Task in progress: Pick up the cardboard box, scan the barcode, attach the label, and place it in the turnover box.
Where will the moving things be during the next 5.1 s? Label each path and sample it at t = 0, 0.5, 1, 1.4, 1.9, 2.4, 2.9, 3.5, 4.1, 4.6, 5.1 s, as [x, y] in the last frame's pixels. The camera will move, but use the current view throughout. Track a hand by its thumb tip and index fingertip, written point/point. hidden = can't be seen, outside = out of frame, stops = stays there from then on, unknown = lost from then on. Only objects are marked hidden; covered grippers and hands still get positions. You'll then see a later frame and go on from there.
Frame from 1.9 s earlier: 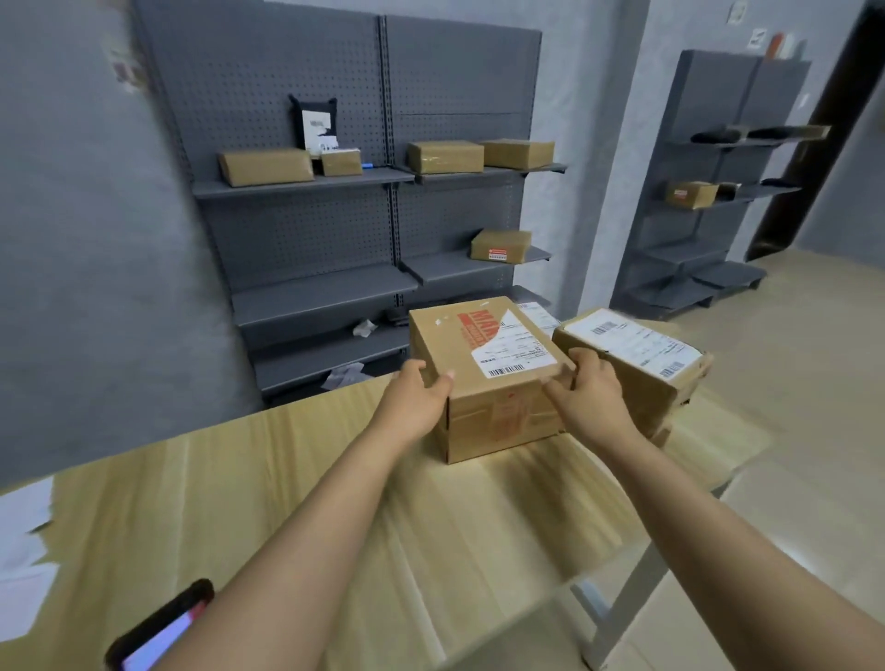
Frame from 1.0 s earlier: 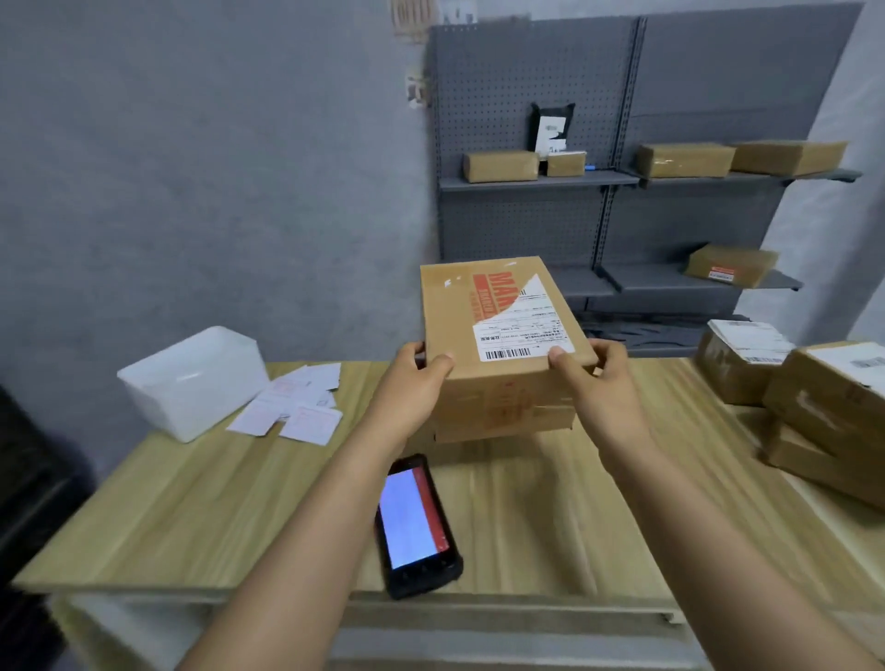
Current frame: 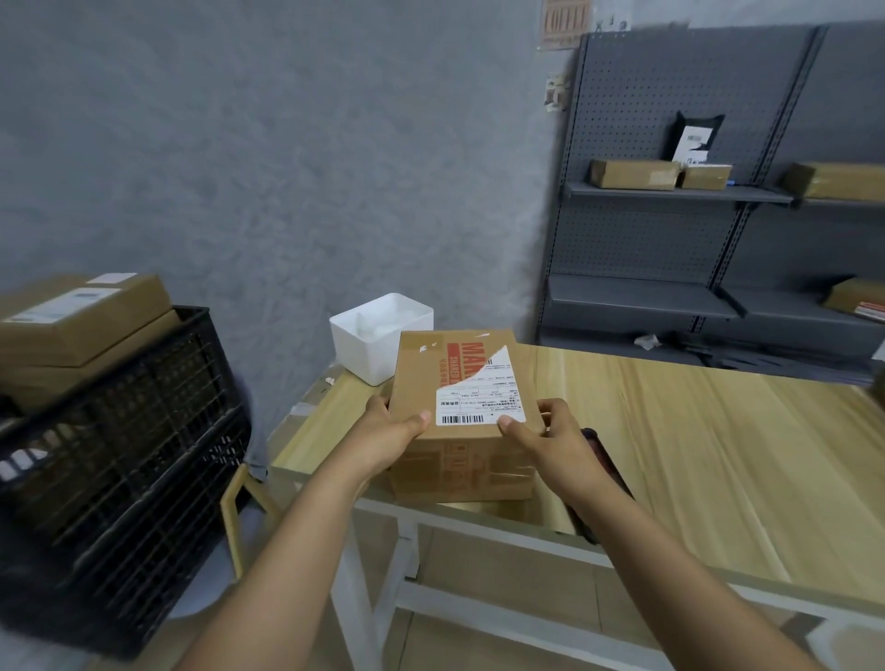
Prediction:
black handheld barcode scanner: [603, 477] [603, 477] [582, 480] [604, 467] [565, 402] [581, 464] [577, 474] [577, 470] [578, 470] [586, 471] [587, 456]
left hand: [428, 409]/[399, 402] [423, 412]/[396, 406] [422, 411]/[393, 404] [422, 410]/[394, 404] [423, 408]/[395, 400] [423, 408]/[397, 398] [424, 408]/[394, 401] [423, 408]/[395, 401] [423, 409]/[403, 400] [422, 412]/[396, 402] [408, 415]/[389, 393]
right hand: [503, 414]/[526, 403] [505, 417]/[526, 403] [552, 492]/[603, 455] [576, 469]/[622, 460] [525, 398]/[546, 379] [531, 477]/[546, 422] [529, 496]/[540, 422] [524, 494]/[541, 425] [519, 502]/[542, 429] [520, 512]/[542, 432] [522, 501]/[540, 419]

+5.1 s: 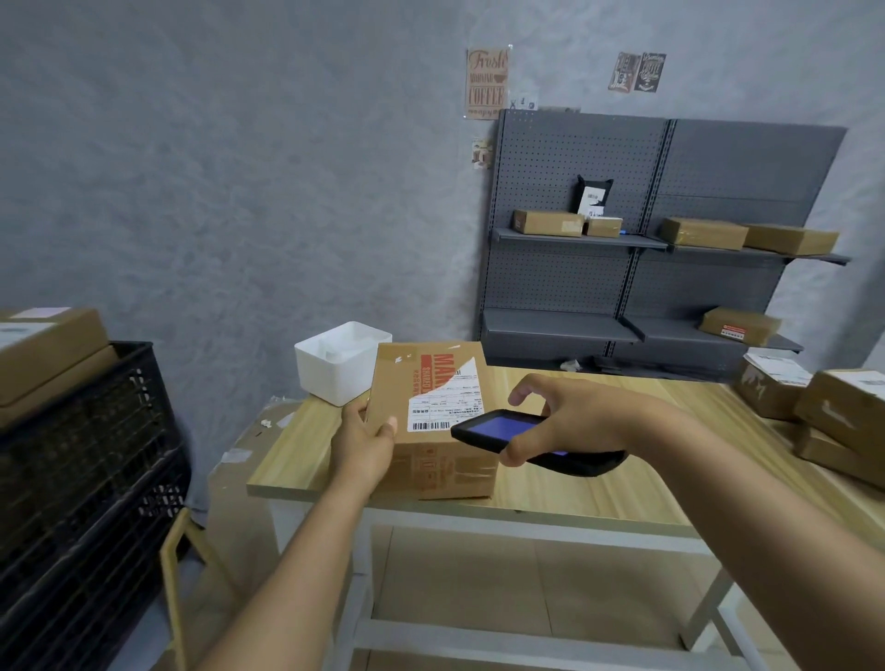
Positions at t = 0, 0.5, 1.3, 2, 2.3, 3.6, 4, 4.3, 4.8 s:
black handheld barcode scanner: [536, 441] [528, 450] [557, 479] [548, 471] stops
white label with red stamp: hidden hidden hidden hidden hidden [413, 355] [434, 315] [435, 302] [421, 313]
translucent label backing paper: hidden hidden hidden hidden hidden [410, 357] [413, 324] [423, 314] [429, 309]
left hand: [388, 417]/[368, 401] [390, 423]/[368, 404] [397, 410]/[371, 395] [405, 397]/[381, 398] [409, 345]/[391, 343] [407, 333]/[404, 337] [419, 325]/[398, 306] [425, 311]/[419, 307] [415, 312]/[429, 299]
right hand: [500, 454]/[505, 400] [488, 462]/[494, 406] [531, 478]/[559, 444] [512, 409]/[530, 391] [486, 376]/[487, 365] [419, 368]/[426, 368] [445, 321]/[443, 329] [447, 302]/[446, 300] [442, 302]/[439, 308]

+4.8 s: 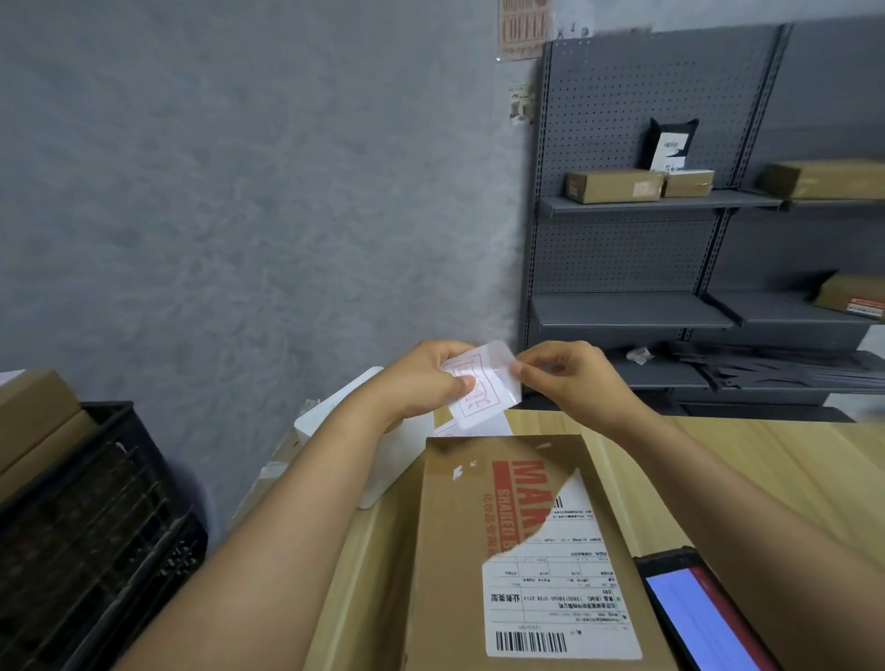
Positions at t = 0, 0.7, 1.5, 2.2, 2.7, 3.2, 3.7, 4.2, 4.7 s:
cardboard box with red print: [528, 560] [528, 560] [528, 560] [528, 560] [528, 560] [528, 560] [528, 560] [528, 560] [524, 588]
white label with red stamp: [477, 385] [556, 354] [483, 356] [495, 444] [489, 463] [494, 467] [491, 468] [495, 465] outside
translucent label backing paper: [491, 376] [462, 418] hidden hidden hidden hidden hidden hidden hidden
left hand: [467, 381]/[489, 361] [446, 429]/[455, 420] [453, 373]/[460, 357] [465, 435]/[455, 439] [463, 450]/[449, 426] [463, 456]/[455, 436] [481, 479]/[481, 448] [456, 463]/[475, 454] [434, 519]/[425, 540]
right hand: [511, 365]/[507, 371] [578, 348]/[580, 357] [507, 351]/[513, 363] [520, 440]/[537, 459] [511, 453]/[531, 469] [513, 457]/[534, 453] [502, 466]/[499, 435] [522, 466]/[516, 444] [571, 523]/[595, 533]

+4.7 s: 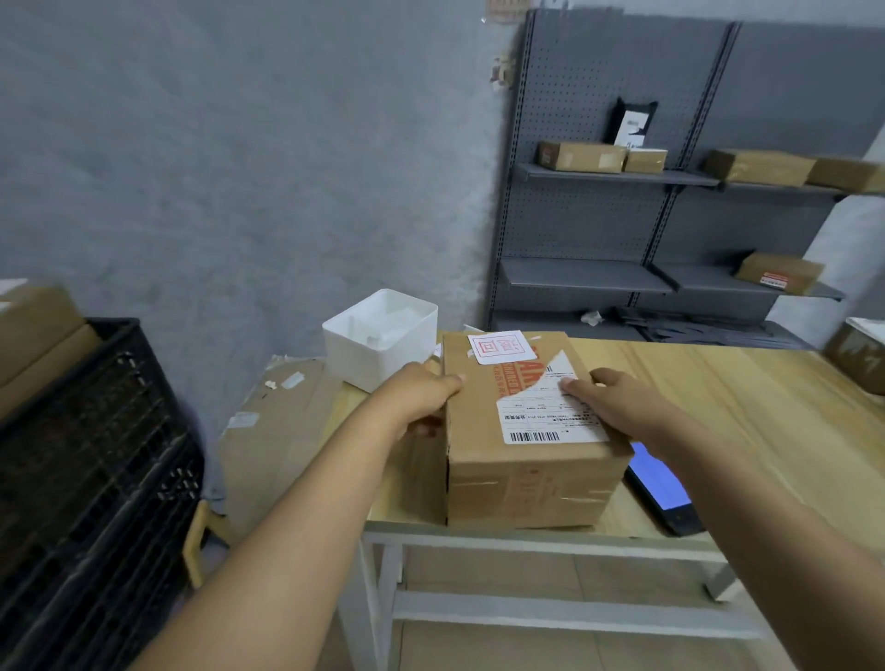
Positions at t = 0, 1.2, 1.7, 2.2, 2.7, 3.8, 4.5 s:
cardboard box with red print: [526, 426] outside outside outside outside outside outside
left hand: [464, 374]/[455, 392] outside outside outside outside [395, 396]/[408, 354] [876, 437]/[874, 400]
right hand: [562, 378]/[577, 390] outside outside outside outside [501, 428]/[511, 367] outside

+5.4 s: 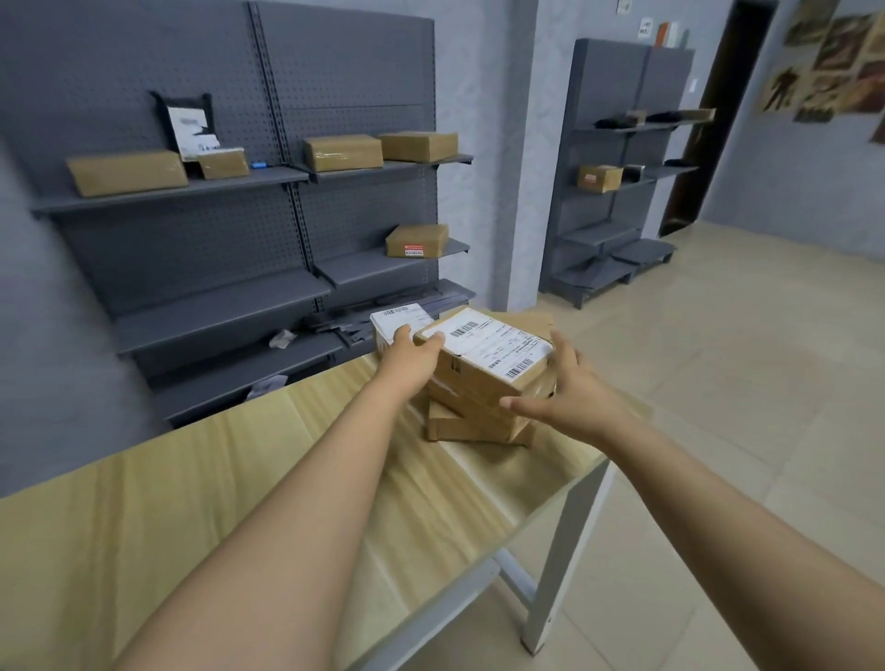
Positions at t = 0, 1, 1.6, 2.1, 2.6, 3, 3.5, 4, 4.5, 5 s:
small cardboard box with large shipping label: [487, 362] outside outside outside outside outside outside outside outside outside
left hand: [439, 330]/[407, 323] outside outside outside outside outside outside outside outside outside
right hand: [501, 401]/[552, 328] outside outside outside outside outside outside unknown

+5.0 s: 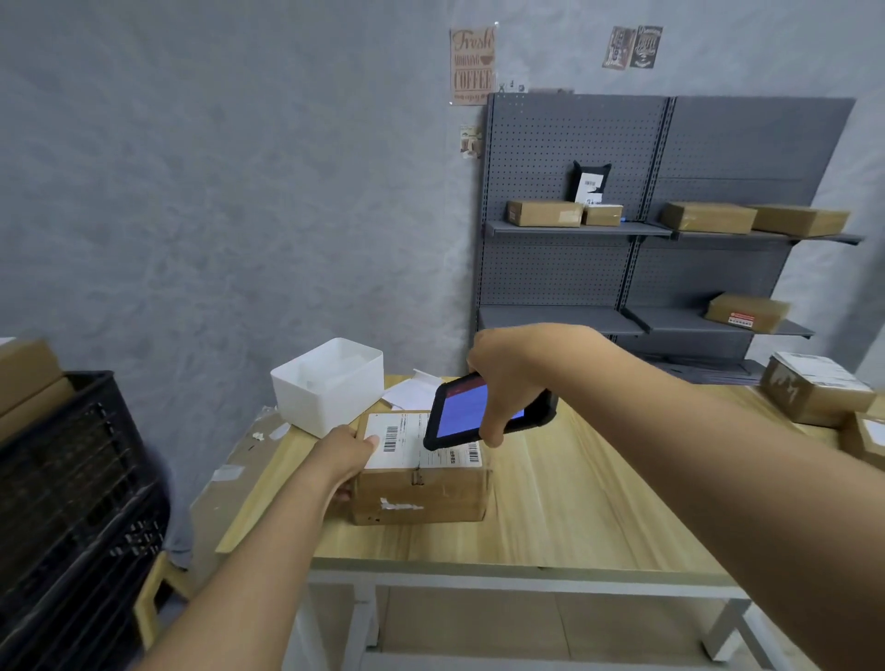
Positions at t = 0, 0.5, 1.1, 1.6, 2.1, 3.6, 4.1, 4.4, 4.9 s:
black handheld barcode scanner: [487, 407] [525, 415] [567, 503] stops
white label with red stamp: hidden hidden hidden hidden [421, 396] [405, 356] [444, 355] [418, 342] [405, 343]
translucent label backing paper: hidden hidden hidden hidden [419, 399] [388, 365] [338, 359] hidden hidden
left hand: [372, 435]/[366, 445] [373, 436]/[363, 445] [376, 436]/[363, 443] [375, 419]/[365, 407] [408, 375]/[408, 381] [381, 357]/[391, 349] [334, 358]/[331, 343] [365, 321]/[359, 320] [401, 333]/[401, 341]
right hand: [487, 442]/[502, 394] [506, 447]/[529, 402] [533, 496]/[576, 481] [477, 408]/[483, 393] [433, 380]/[434, 381] [424, 351]/[426, 360] [455, 347]/[456, 356] [430, 337]/[430, 338] [402, 344]/[412, 330]

